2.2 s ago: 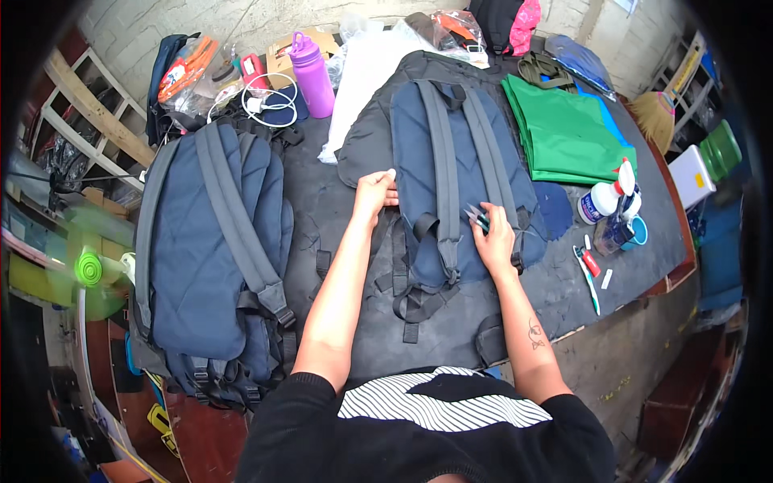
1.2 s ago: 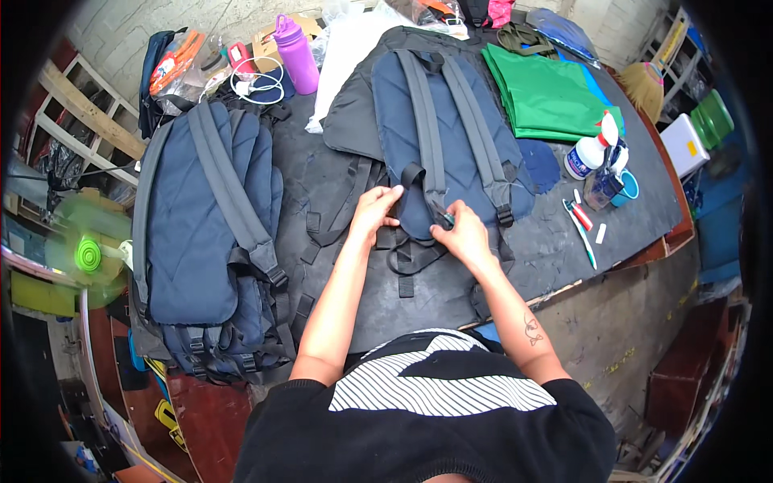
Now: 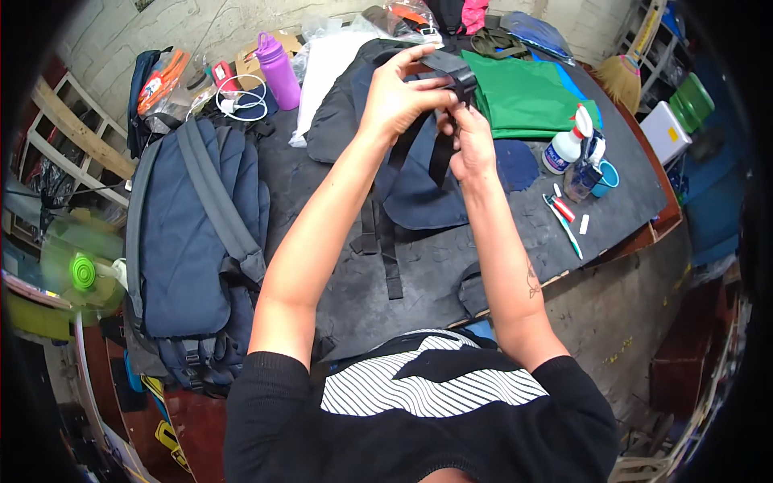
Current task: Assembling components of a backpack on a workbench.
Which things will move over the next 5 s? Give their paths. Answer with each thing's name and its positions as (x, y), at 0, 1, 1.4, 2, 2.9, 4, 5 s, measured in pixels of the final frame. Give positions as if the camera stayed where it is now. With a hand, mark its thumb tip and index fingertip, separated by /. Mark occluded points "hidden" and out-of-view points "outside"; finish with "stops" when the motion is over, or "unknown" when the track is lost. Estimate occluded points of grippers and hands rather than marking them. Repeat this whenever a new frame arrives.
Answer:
navy backpack back panel with grey straps: (423, 151) (416, 132) (425, 140) (421, 147) (427, 154) (421, 130) (425, 129)
teal thread snips: (466, 101) (442, 125) (485, 131) (533, 140) (530, 179) (478, 170) (512, 152)
left hand: (455, 100)/(439, 52) (430, 76)/(425, 73) (427, 197)/(414, 132) (491, 138)/(476, 98) (446, 84)/(453, 91) (409, 203)/(390, 194) (478, 159)/(475, 143)
right hand: (445, 97)/(442, 101) (425, 140)/(432, 144) (467, 218)/(480, 208) (473, 162)/(468, 163) (464, 202)/(472, 201) (452, 191)/(458, 194) (481, 168)/(490, 166)

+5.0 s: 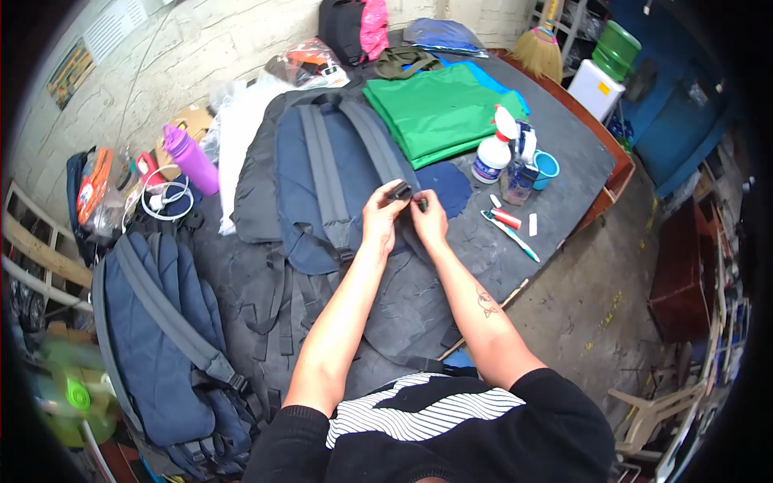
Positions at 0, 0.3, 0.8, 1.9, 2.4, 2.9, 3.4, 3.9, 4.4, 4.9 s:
navy backpack back panel with grey straps: (342, 184) (338, 184) (337, 186) (342, 189) (336, 189) (337, 188) (331, 188) (328, 189) (324, 187) (321, 189)
teal thread snips: (422, 203) (413, 204) (417, 194) (418, 201) (437, 242) stops
red lighter: (506, 219) (506, 219) (506, 219) (506, 219) (499, 214) (422, 214) (400, 222) (405, 210) (314, 265) (313, 261)
left hand: (402, 199)/(395, 183) (397, 187)/(392, 176) (414, 206)/(399, 176) (414, 232)/(390, 193) (406, 193)/(404, 180) (394, 181)/(393, 194) (381, 189)/(386, 200) (385, 190)/(380, 188) (278, 225)/(308, 234) (267, 229)/(305, 231)
right hand: (409, 204)/(418, 199) (406, 204)/(412, 197) (412, 203)/(416, 199) (410, 205)/(419, 195) (503, 218)/(507, 210) (410, 217)/(418, 204) (392, 218)/(405, 214) (404, 209)/(413, 213) (311, 267)/(320, 256) (313, 262)/(319, 250)

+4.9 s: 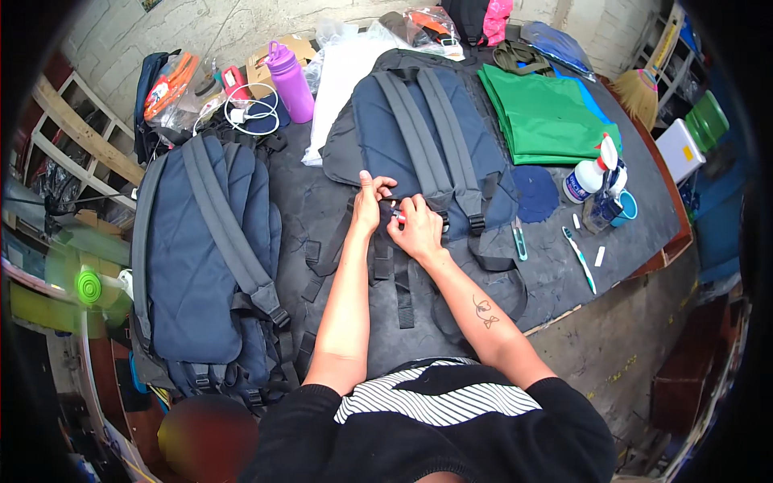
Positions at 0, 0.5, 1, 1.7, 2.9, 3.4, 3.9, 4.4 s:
navy backpack back panel with grey straps: (425, 151) (425, 157) (429, 157) (431, 165) (453, 196) (432, 167) (435, 161) (435, 158)
red lighter: (400, 217) (427, 227) (507, 273) (493, 304) (539, 297) (498, 269) (468, 250) hidden
left hand: (360, 171)/(394, 186) (359, 186)/(369, 185) (434, 273)/(422, 273) (412, 283)/(407, 276) (408, 410)/(425, 403) (414, 211)/(452, 228) (413, 183)/(447, 209) (399, 170)/(451, 182)
right hand: (394, 219)/(404, 209) (409, 225)/(427, 213) (495, 272)/(507, 270) (478, 304)/(497, 292) (503, 285)/(497, 268) (477, 220)/(475, 219) (448, 238)/(456, 230) (462, 226)/(467, 225)

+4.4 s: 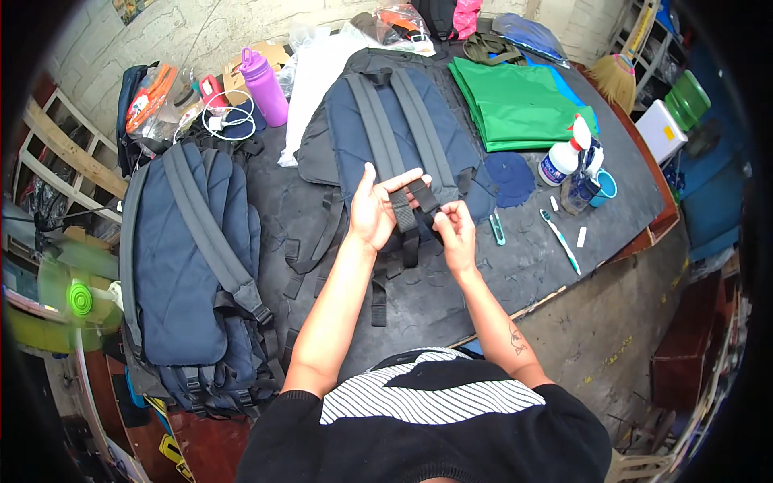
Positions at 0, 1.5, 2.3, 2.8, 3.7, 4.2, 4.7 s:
red lighter: hidden (428, 202) (411, 196) (417, 195) (447, 201) (465, 204) (526, 233)
left hand: (367, 164)/(420, 172) (391, 168)/(420, 170) (367, 150)/(408, 160) (361, 145)/(407, 137) (366, 148)/(408, 140) (399, 169)/(418, 171) (420, 210)/(427, 189)
right hand: (434, 214)/(440, 214) (419, 199)/(433, 192) (401, 195)/(414, 187) (403, 191)/(418, 182) (432, 188)/(442, 188) (452, 196)/(466, 193) (511, 231)/(527, 221)

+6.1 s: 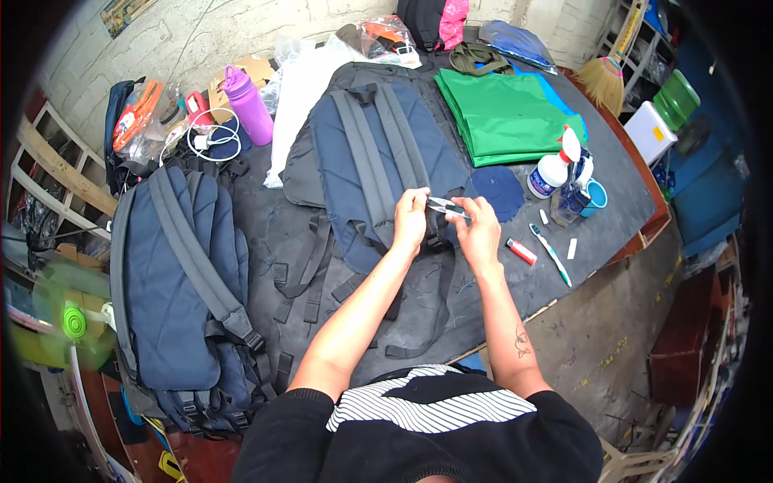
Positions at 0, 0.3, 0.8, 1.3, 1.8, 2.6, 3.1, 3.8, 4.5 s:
teal thread snips: (449, 208) (457, 205) (461, 203) (417, 224) (426, 230) (416, 228) (459, 224) (499, 267) (499, 267)
red lighter: (522, 251) (522, 251) (522, 251) (522, 251) (522, 251) (522, 251) (522, 251) (524, 237) (419, 224)
left hand: (421, 191)/(430, 191) (417, 189)/(424, 193) (398, 216)/(396, 216) (392, 213)/(394, 215) (398, 216)/(400, 216) (394, 217)/(395, 218) (357, 206)/(359, 209) (412, 219)/(374, 193) (385, 206)/(402, 198)
right hand: (454, 214)/(458, 202) (460, 204)/(465, 199) (462, 205)/(455, 210) (421, 232)/(427, 216) (426, 231)/(433, 220) (418, 233)/(421, 221) (456, 226)/(462, 217) (509, 235)/(519, 225) (409, 224)/(419, 217)

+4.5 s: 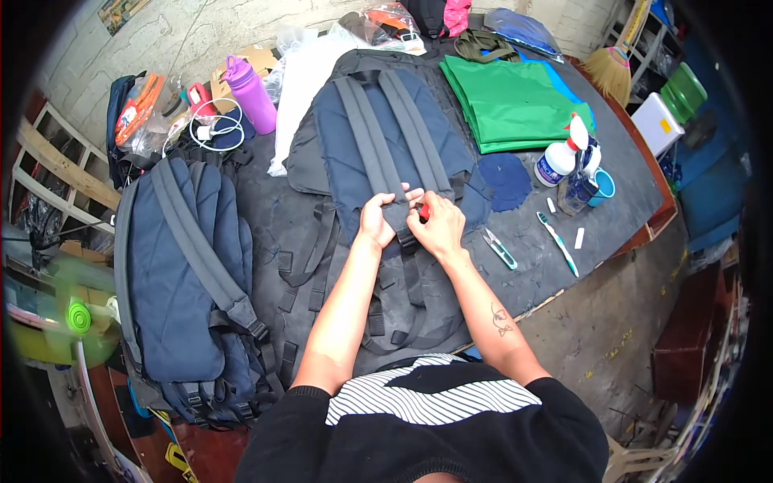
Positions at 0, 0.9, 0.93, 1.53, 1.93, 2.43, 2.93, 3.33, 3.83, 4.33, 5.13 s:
navy backpack back panel with grey straps: (396, 155) (393, 156) (395, 156) (396, 158) (396, 159) (392, 161) (396, 181) stops
red lighter: (424, 211) (468, 209) (467, 209) (464, 203) (465, 204) (467, 206) (571, 156) (577, 154) (485, 193) (480, 203) (522, 221)
right hand: (414, 212)/(424, 204) (454, 203)/(468, 202) (455, 203)/(469, 202) (456, 202)/(468, 197) (457, 201)/(470, 197) (455, 210)/(467, 190) (550, 166)/(552, 153) (565, 155)/(562, 149) (483, 207)/(473, 189) (474, 220)/(463, 203) (504, 222)/(511, 220)

